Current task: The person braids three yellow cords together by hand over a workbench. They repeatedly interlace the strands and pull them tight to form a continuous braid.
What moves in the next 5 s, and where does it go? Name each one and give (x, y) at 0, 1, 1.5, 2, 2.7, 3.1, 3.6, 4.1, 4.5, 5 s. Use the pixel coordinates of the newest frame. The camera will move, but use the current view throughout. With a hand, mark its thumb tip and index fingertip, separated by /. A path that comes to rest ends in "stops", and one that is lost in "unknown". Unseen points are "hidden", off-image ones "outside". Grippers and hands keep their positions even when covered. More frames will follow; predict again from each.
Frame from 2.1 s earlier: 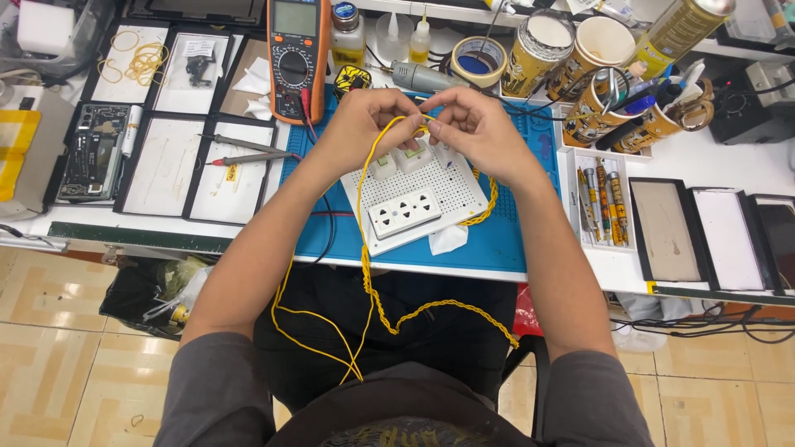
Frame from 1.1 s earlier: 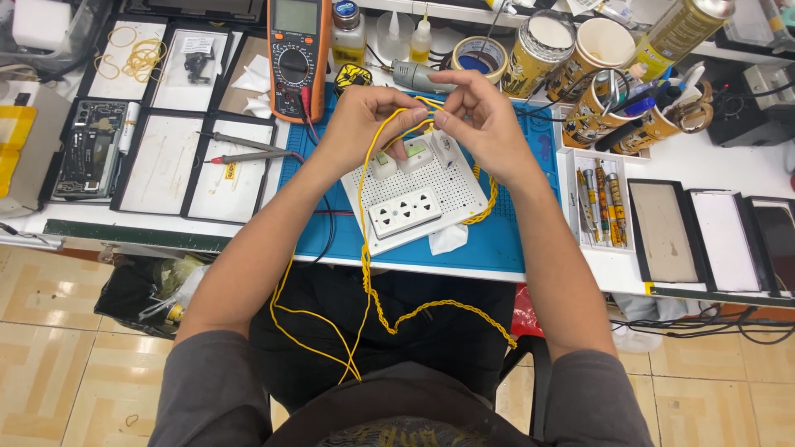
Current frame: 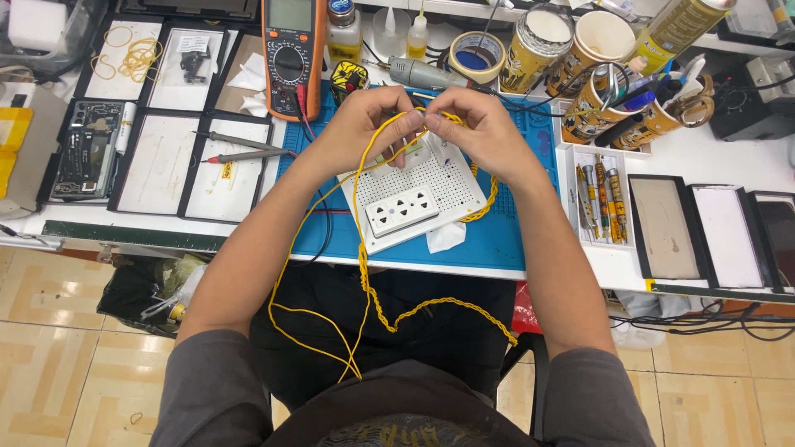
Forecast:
partly braided yellow cords: (422, 115) (421, 124) (424, 124) (443, 101) (466, 90) (444, 99) (433, 119) (429, 117) (423, 116) (423, 112)
left hand: (420, 117)/(418, 131) (416, 120)/(418, 129) (420, 140)/(414, 158) (417, 142)/(451, 127) (307, 327)/(342, 323) (266, 326)/(271, 331) (384, 159)/(389, 115) (424, 126)/(424, 108) (407, 111)/(414, 110) (412, 114)/(419, 107)
right hand: (423, 117)/(419, 115) (422, 116)/(428, 126) (429, 110)/(432, 118) (455, 85)/(457, 100) (475, 75)/(472, 96) (457, 88)/(458, 106) (440, 107)/(431, 120) (450, 96)/(434, 96) (432, 109)/(420, 111) (432, 115)/(423, 112)

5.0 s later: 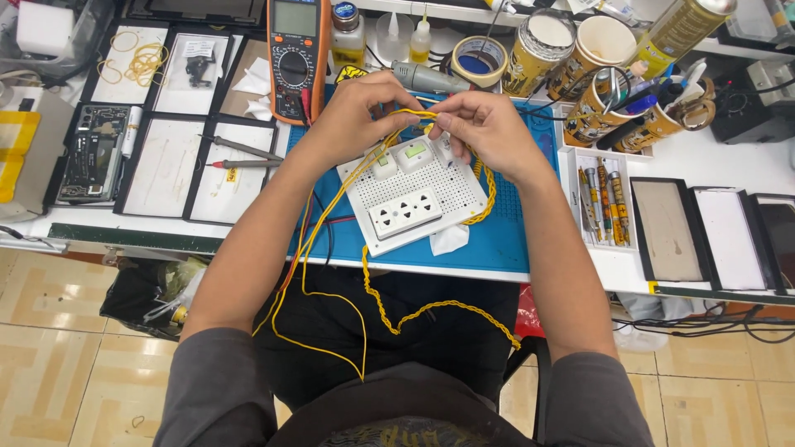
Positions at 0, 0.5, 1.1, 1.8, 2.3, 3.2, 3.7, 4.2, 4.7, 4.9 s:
partly braided yellow cords: (429, 115) (426, 118) (430, 130) (427, 136) (423, 143) (444, 139) (449, 138) (446, 142) (474, 121) (471, 129)
left hand: (418, 118)/(424, 111) (411, 125)/(418, 114) (401, 121)/(420, 123) (418, 136)/(420, 109) (411, 139)/(412, 133) (417, 120)/(429, 121) (420, 155)/(425, 151) (414, 160)/(423, 154) (370, 252)/(357, 249) (325, 377)/(321, 358)
right hand: (437, 119)/(428, 116) (435, 117)/(425, 119) (434, 117)/(427, 132) (433, 131)/(421, 140) (430, 143)/(423, 146) (448, 130)/(443, 145) (451, 127)/(446, 142) (452, 132)/(446, 146) (481, 108)/(480, 123) (471, 116)/(481, 133)

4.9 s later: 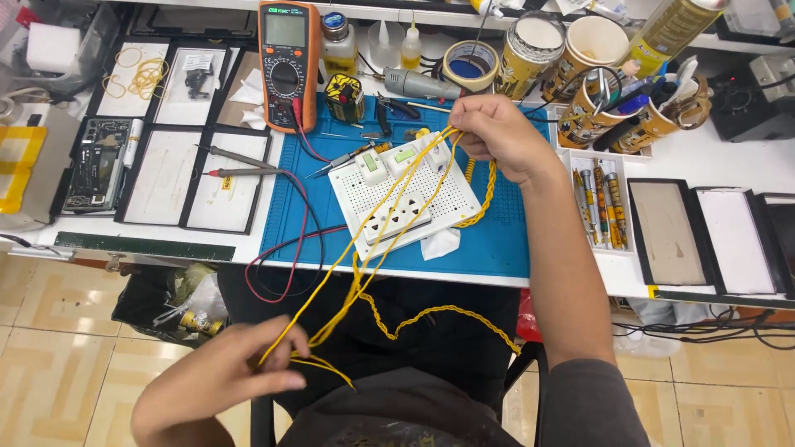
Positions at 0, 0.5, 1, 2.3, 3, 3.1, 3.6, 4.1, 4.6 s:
partly braided yellow cords: (447, 133) (423, 156) (424, 154) (413, 132) stops
left hand: (304, 382)/(301, 362) (131, 340)/(106, 340) (407, 184)/(414, 151) (399, 125)/(409, 124) (393, 122)/(396, 117) (395, 120)/(396, 115) (396, 113)/(396, 110) (395, 125)/(403, 126) (391, 124)/(403, 134)
right hand: (451, 119)/(460, 136) (420, 145)/(427, 162) (429, 141)/(422, 157) (421, 130)/(412, 133) (419, 126)/(414, 136) (420, 125)/(405, 128) (412, 125)/(410, 127) (417, 124)/(407, 128) (418, 118)/(411, 128)

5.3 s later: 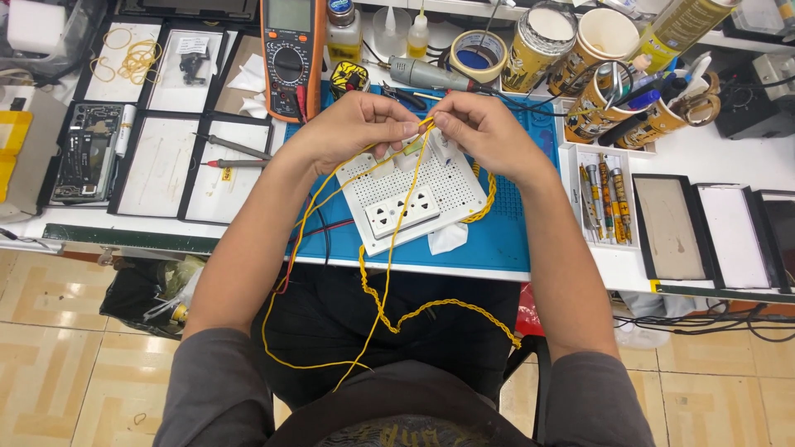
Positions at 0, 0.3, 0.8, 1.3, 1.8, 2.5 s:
left hand: (416, 132)/(420, 128) (408, 124)/(414, 117) (406, 139)/(434, 118) (407, 133)/(428, 121) (434, 143)/(410, 130) (435, 124)/(430, 123)
right hand: (433, 113)/(428, 124) (439, 119)/(427, 122) (440, 110)/(433, 115) (442, 109)/(434, 114) (437, 116)/(435, 128) (439, 112)/(443, 134)

